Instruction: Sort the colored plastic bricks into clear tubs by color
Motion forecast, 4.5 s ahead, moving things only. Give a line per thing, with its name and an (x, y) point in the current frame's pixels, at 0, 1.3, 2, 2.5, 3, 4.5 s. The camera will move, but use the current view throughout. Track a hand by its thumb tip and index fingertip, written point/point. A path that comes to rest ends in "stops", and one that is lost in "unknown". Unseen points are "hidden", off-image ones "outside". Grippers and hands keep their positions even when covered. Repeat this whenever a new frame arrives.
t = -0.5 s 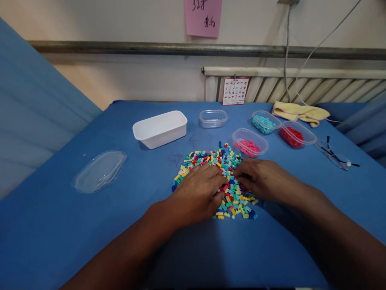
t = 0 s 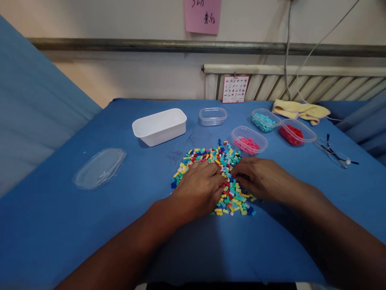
small pink brick: hidden (231, 164) (256, 138) hidden hidden hidden
left hand: (223, 187)/(223, 186) (222, 164)/(225, 172) (216, 172)/(218, 168) (238, 212)/(244, 196) (203, 161)/(208, 157) (208, 163)/(210, 163)
right hand: (239, 178)/(235, 181) (237, 168)/(232, 166) (260, 141)/(257, 139) (240, 164)/(229, 156) (232, 174)/(227, 173) (231, 173)/(223, 169)

